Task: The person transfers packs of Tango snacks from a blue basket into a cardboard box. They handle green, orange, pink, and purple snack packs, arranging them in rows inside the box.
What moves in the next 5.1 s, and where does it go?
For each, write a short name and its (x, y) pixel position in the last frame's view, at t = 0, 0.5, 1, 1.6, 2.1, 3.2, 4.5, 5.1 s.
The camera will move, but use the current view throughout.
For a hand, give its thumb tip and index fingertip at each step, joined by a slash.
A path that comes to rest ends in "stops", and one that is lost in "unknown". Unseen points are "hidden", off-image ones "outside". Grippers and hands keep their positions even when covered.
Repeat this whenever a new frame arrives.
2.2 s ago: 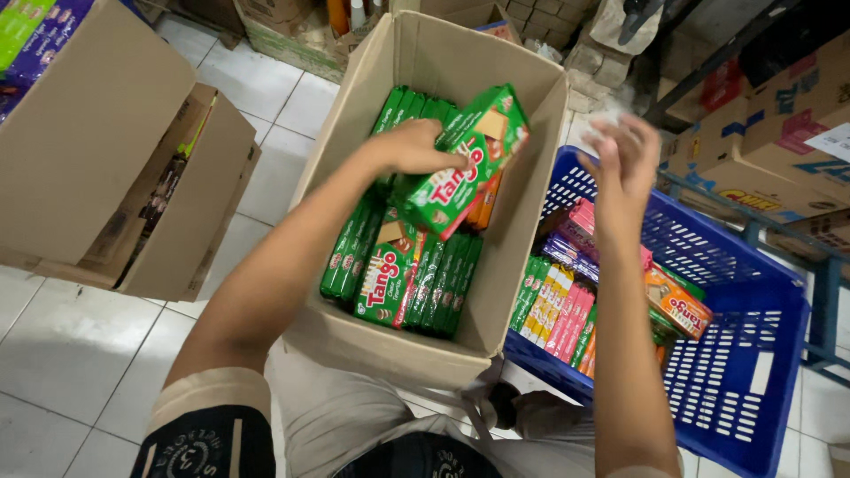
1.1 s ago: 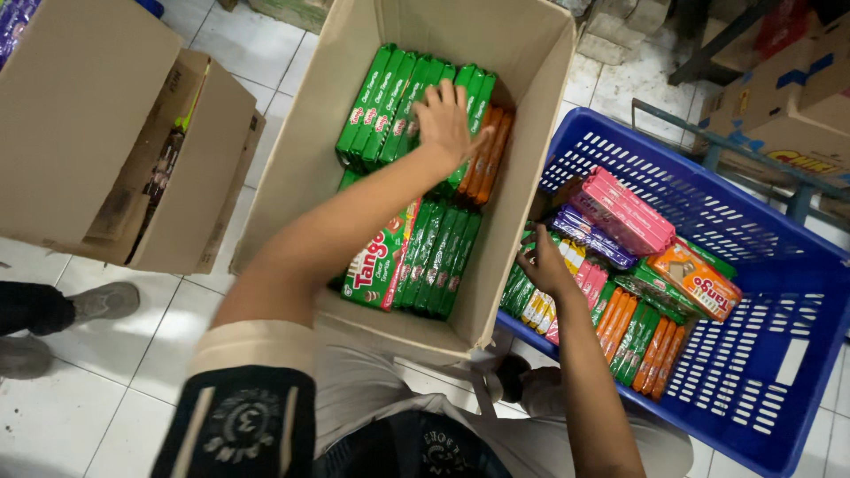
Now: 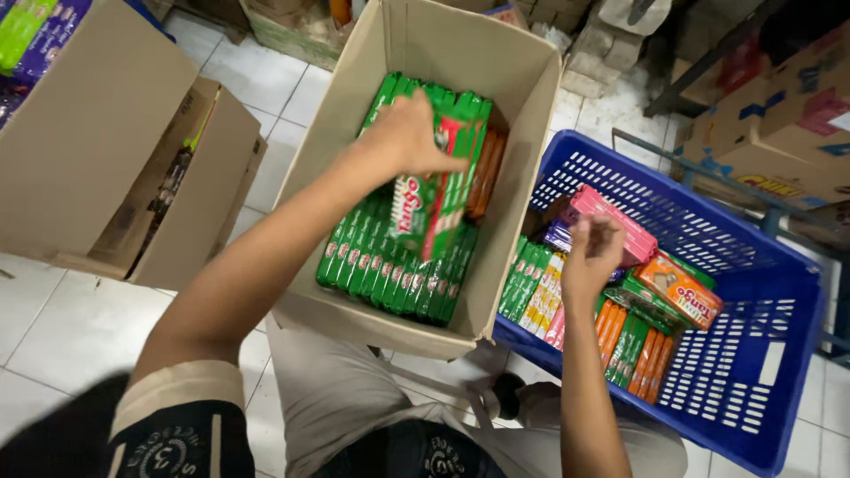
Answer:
green Tango wafer pack bundle: (430, 183) (476, 153) (505, 107) (497, 128) (497, 146) (493, 158) stops
pink Tango wafer pack bundle: (558, 327) (558, 327) (558, 327) (558, 327) (558, 327) (558, 327) (611, 304) (592, 317)
left hand: (470, 175)/(416, 112) (533, 113)/(455, 77) (517, 117)/(484, 81) (520, 129)/(471, 93) (518, 153)/(485, 104) (521, 142)/(502, 109) (488, 240)/(462, 199) (455, 214)/(426, 186)
right hand: (580, 222)/(591, 218) (484, 203)/(530, 143) (568, 167)/(583, 123) (575, 257)/(592, 245) (551, 271)/(563, 257) (542, 296)/(556, 289) (567, 301)/(587, 310) (561, 301)/(611, 295)

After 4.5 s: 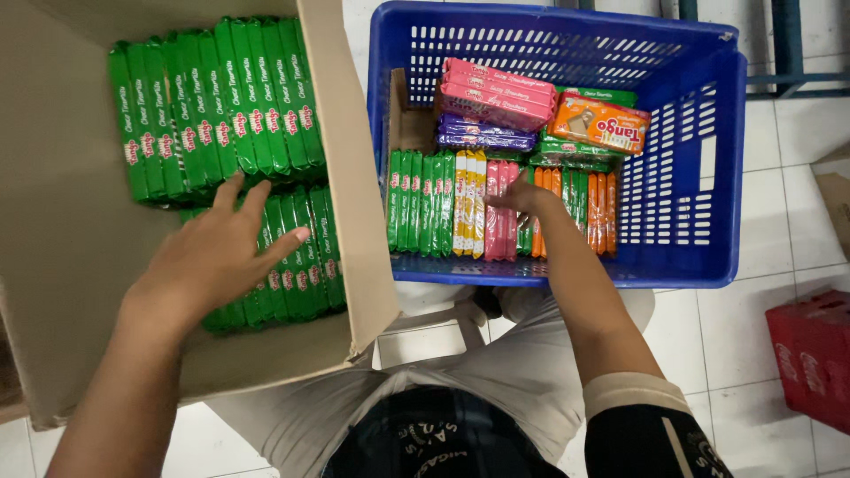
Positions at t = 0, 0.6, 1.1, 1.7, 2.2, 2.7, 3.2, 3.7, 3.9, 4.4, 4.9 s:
pink Tango wafer pack bundle: (501, 210) (498, 221) (521, 218) hidden hidden outside (169, 262) (177, 284) (180, 266) (192, 270) (148, 304)
left hand: (305, 229)/(264, 182) (264, 208)/(223, 184) (267, 210)/(228, 184) (374, 346)/(376, 221) (104, 340)/(11, 229) (195, 380)/(139, 280) (230, 248)/(151, 205) (230, 275)/(135, 218) (233, 259)/(138, 209) (228, 256)/(142, 199) (310, 190)/(215, 168)
right hand: (482, 200)/(511, 194) (482, 198)/(532, 162) (515, 182)/(560, 120) (496, 193)/(513, 95) (228, 382)/(189, 239) (204, 353)/(108, 277) (470, 170)/(477, 146) (483, 204)/(491, 190) (479, 211)/(486, 199) (470, 213)/(489, 193) (451, 212)/(477, 155)

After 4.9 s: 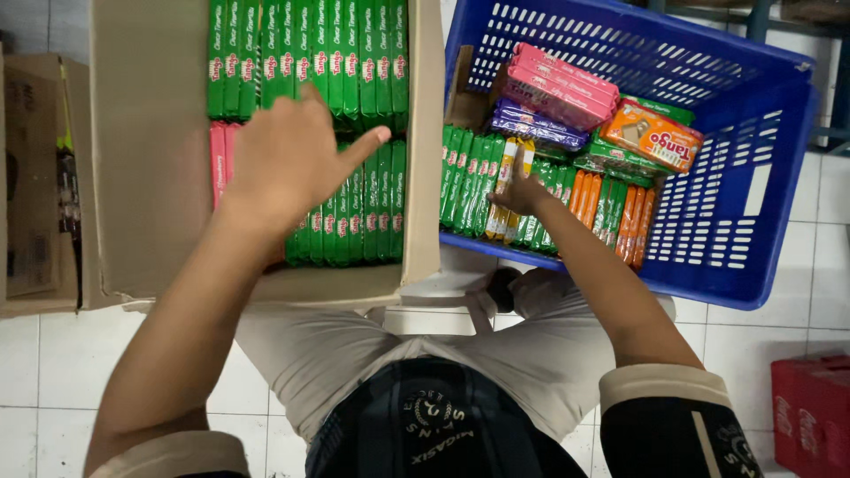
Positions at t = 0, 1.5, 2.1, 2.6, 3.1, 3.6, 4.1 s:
yellow Tango wafer pack bundle: (510, 190) (506, 219) (316, 45) (304, 43) stops
green Tango wafer pack bundle: (478, 185) (478, 185) (478, 185) (478, 185) (480, 185) (556, 151) (619, 191)
left hand: (385, 130)/(298, 95) (463, 272)/(456, 146) (315, 45)/(288, 51) (296, 20)/(250, 9) (309, 2)/outside (364, 43)/(350, 8) (593, 270)/(576, 139)
right hand: (488, 197)/(525, 146) (704, 199)/(652, 114) (502, 184)/(513, 176) (465, 196)/(465, 161) (467, 191)/(501, 148) (567, 163)/(600, 120) (599, 268)/(716, 165)

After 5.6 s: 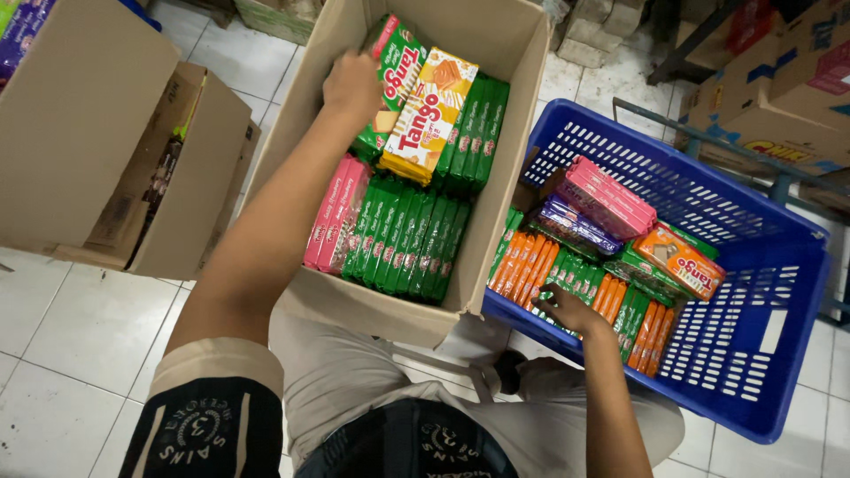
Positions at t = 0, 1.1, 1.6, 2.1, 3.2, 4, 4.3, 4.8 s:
yellow Tango wafer pack bundle: (429, 116) (429, 116) (429, 116) (429, 116) (429, 116) (429, 116) (428, 115) (446, 110)
green Tango wafer pack bundle: (389, 86) (376, 90) (376, 90) (376, 90) (376, 90) (376, 90) (375, 89) (384, 70)
green Tango wafer pack bundle: (507, 239) hidden (517, 277) (634, 227) (487, 118) stops
left hand: (381, 87)/(366, 68) (539, 241)/(520, 227) (538, 243)/(517, 227) (551, 244)/(518, 231) (501, 112)/(463, 77) (481, 78)/(443, 38) (381, 77)/(351, 62) (369, 49)/(355, 45)
right hand: (533, 300)/(539, 291) (481, 220)/(498, 205) (508, 232)/(532, 221) (653, 246)/(655, 223) (573, 227)/(575, 214) (486, 193)/(493, 162) (376, 142)/(398, 110) (359, 132)/(356, 118)

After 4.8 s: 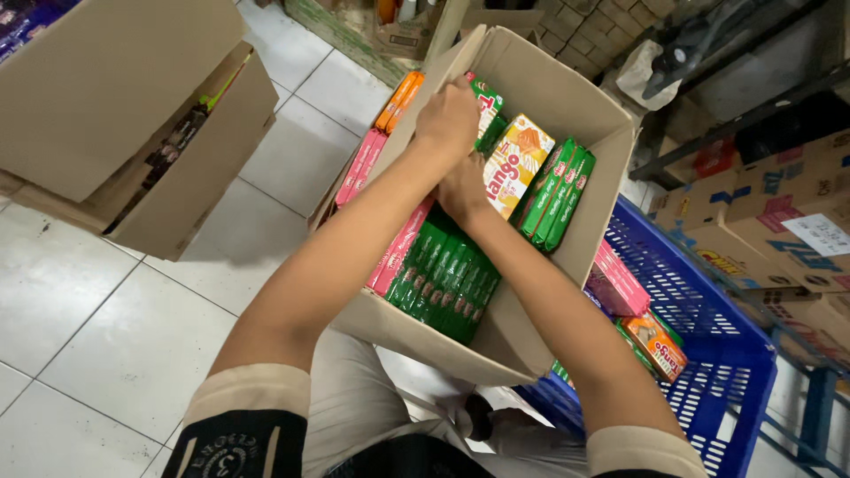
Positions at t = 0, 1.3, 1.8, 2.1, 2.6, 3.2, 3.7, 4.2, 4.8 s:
yellow Tango wafer pack bundle: (510, 167) (505, 169) (505, 169) (505, 169) (505, 169) (505, 169) (507, 165) (515, 176) (512, 263)
green Tango wafer pack bundle: (478, 119) (523, 289) (444, 263) (425, 262) (433, 256) (435, 247) stops
left hand: (475, 99)/(460, 90) (521, 252)/(517, 254) (471, 240)/(438, 234) (466, 259)/(427, 232) (451, 278)/(442, 216) (488, 233)/(456, 184) (512, 178)/(479, 150) (529, 191)/(499, 147) (496, 289)/(504, 241)
right hand: (434, 166)/(433, 153) (627, 282)/(592, 213) (620, 290)/(622, 255) (643, 343)/(644, 321) (617, 343)/(620, 332) (584, 283)/(586, 272) (544, 327)/(551, 306) (517, 335)/(510, 323) (513, 330)/(515, 322)

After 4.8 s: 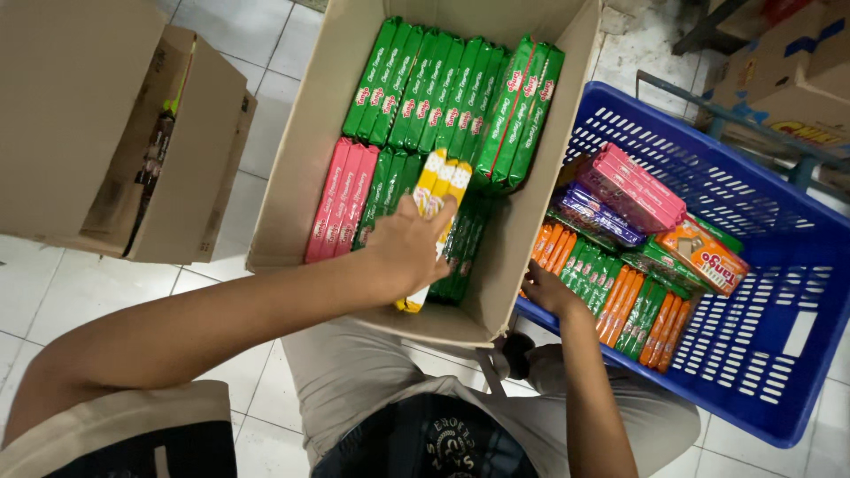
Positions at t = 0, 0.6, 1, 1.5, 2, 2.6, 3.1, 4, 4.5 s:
yellow Tango wafer pack bundle: (430, 228) (428, 218) (437, 223) (436, 270) stops
green Tango wafer pack bundle: (518, 114) (518, 114) (518, 114) (513, 109) (474, 179) (518, 112) (520, 198) (454, 224) (466, 235)
left hand: (441, 254)/(445, 196) (446, 246)/(448, 188) (468, 245)/(448, 191) (549, 128)/(533, 85) (507, 189)/(458, 118) (544, 189)/(488, 116) (328, 166)/(447, 170) (509, 248)/(439, 193) (510, 257)/(474, 190)
right hand: (510, 279)/(517, 268) (506, 273)/(516, 267) (508, 274)/(516, 267) (507, 271)/(513, 271) (509, 271)/(515, 264) (624, 299)/(667, 193) (624, 213)/(636, 152) (607, 261)/(616, 248) (562, 270)/(568, 253)

